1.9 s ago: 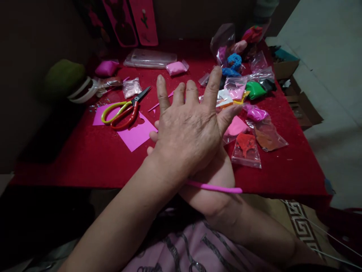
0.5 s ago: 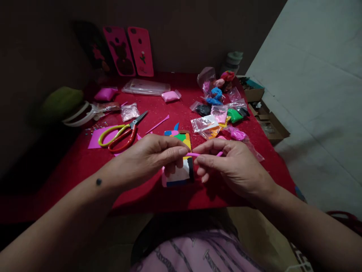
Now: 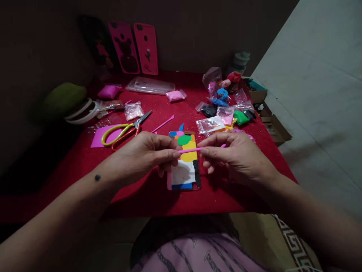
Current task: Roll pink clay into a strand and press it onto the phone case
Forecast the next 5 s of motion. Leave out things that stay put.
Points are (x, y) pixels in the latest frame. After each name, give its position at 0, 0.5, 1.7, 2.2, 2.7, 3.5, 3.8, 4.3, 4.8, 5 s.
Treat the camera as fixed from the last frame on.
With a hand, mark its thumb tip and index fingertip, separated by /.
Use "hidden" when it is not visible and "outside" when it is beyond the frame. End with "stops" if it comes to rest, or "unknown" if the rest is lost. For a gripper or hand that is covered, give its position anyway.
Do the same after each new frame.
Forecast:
pink clay strand: (190, 150) (186, 149) (200, 144) (198, 142) (197, 141) (185, 128) stops
left hand: (184, 154)/(182, 161) (177, 153)/(177, 159) (203, 147)/(196, 159) (200, 145)/(194, 154) (194, 143)/(191, 153) (182, 129)/(184, 132) (181, 130)/(185, 132) (180, 128)/(182, 129) stops
right hand: (198, 150)/(198, 148) (198, 147)/(200, 143) (200, 144)/(200, 144) (198, 142)/(198, 141) (199, 144)/(201, 138) (194, 133)/(192, 129) (191, 130)/(192, 132) (194, 129)/(191, 132) stops

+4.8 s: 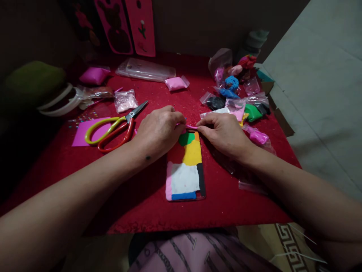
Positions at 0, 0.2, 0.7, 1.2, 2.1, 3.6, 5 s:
pink clay strand: (188, 126) (188, 126) (187, 126) (187, 127) (179, 128) (172, 131) (188, 125)
phone case covered in multicolored clay: (185, 162) (185, 162) (185, 162) (185, 162) (185, 162) (185, 162) (190, 168)
left hand: (183, 124)/(183, 125) (183, 124)/(183, 125) (181, 125)/(182, 126) (180, 125)/(181, 126) (170, 125)/(172, 129) (165, 137)/(167, 136) (188, 132)/(193, 125)
right hand: (200, 127)/(194, 130) (200, 126)/(194, 130) (204, 127)/(194, 129) (202, 127)/(193, 129) (198, 127)/(194, 132) (193, 127)/(198, 135) (207, 136)/(204, 121)

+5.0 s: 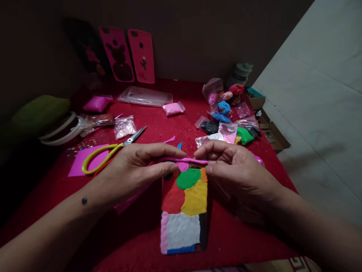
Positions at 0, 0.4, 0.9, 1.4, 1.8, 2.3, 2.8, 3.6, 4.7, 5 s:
pink clay strand: (182, 160) (183, 162) (181, 162) (181, 161) (181, 161) (181, 159) (180, 165) (182, 164) (190, 165) (190, 168)
phone case covered in multicolored clay: (184, 206) (187, 204) (188, 205) (190, 203) (189, 203) (189, 202) (192, 209) (194, 211) (195, 213) (196, 217)
left hand: (182, 168)/(188, 159) (182, 170)/(189, 163) (181, 174)/(191, 163) (182, 170)/(192, 161) (183, 170)/(191, 161) (182, 170)/(192, 156) (188, 173)/(196, 164) (190, 169)/(190, 167) (188, 170)/(189, 170) (191, 172)/(191, 176)
right hand: (201, 172)/(197, 157) (205, 168)/(203, 158) (199, 165)/(201, 162) (202, 167)/(203, 154) (202, 161)/(205, 159) (204, 160)/(205, 157) (193, 160)/(191, 167) (192, 164)/(195, 173) (193, 166)/(193, 168) (188, 176)/(191, 174)

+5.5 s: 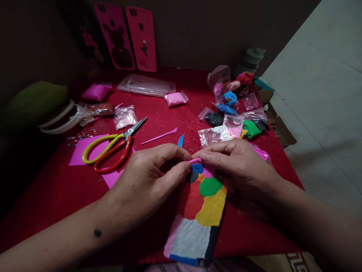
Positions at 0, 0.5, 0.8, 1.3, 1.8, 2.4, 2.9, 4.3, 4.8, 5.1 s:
pink clay strand: (193, 161) (193, 161) (192, 159) (192, 157) (192, 154) (194, 158) (190, 165) stops
phone case covered in multicolored clay: (198, 211) (199, 209) (196, 205) (192, 203) (187, 198) (184, 200) (181, 204) (179, 202) stops
left hand: (192, 166)/(194, 168) (192, 163)/(195, 165) (192, 168)/(192, 169) (187, 166)/(191, 165) (187, 163)/(189, 166) (190, 166)/(188, 180) (195, 173)/(193, 168) (179, 172)/(181, 176) (180, 174)/(181, 177) (181, 175)/(181, 180)
right hand: (195, 159)/(192, 164) (197, 160)/(192, 162) (199, 157)/(197, 159) (198, 154)/(194, 156) (201, 150)/(199, 152) (202, 152)/(194, 152) (191, 164)/(193, 163) (192, 164)/(193, 162) (193, 166)/(193, 161) (192, 161)/(195, 162)

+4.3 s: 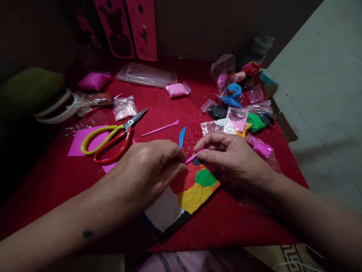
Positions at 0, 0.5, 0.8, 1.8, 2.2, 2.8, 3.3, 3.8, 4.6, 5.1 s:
pink clay strand: (191, 159) (192, 158) (193, 158) (196, 152) (192, 146) (190, 146) (188, 146) (186, 145) (181, 144) (178, 142)
phone case covered in multicolored clay: (181, 193) (180, 191) (181, 190) (181, 186) (178, 180) (176, 178) (176, 177) (175, 176) (174, 174) (172, 172)
left hand: (181, 164)/(182, 167) (182, 165)/(183, 168) (183, 166)/(183, 171) (188, 166)/(193, 157) (183, 159)/(191, 149) (181, 158)/(190, 147) (183, 158)/(192, 146) (182, 159)/(191, 145) (183, 156)/(194, 146) (180, 155)/(188, 148)
right hand: (194, 156)/(196, 153) (196, 157)/(196, 152) (195, 151)/(198, 153) (200, 147)/(197, 146) (204, 141)/(195, 138) (203, 141)/(195, 138) (202, 144)/(193, 136) stops

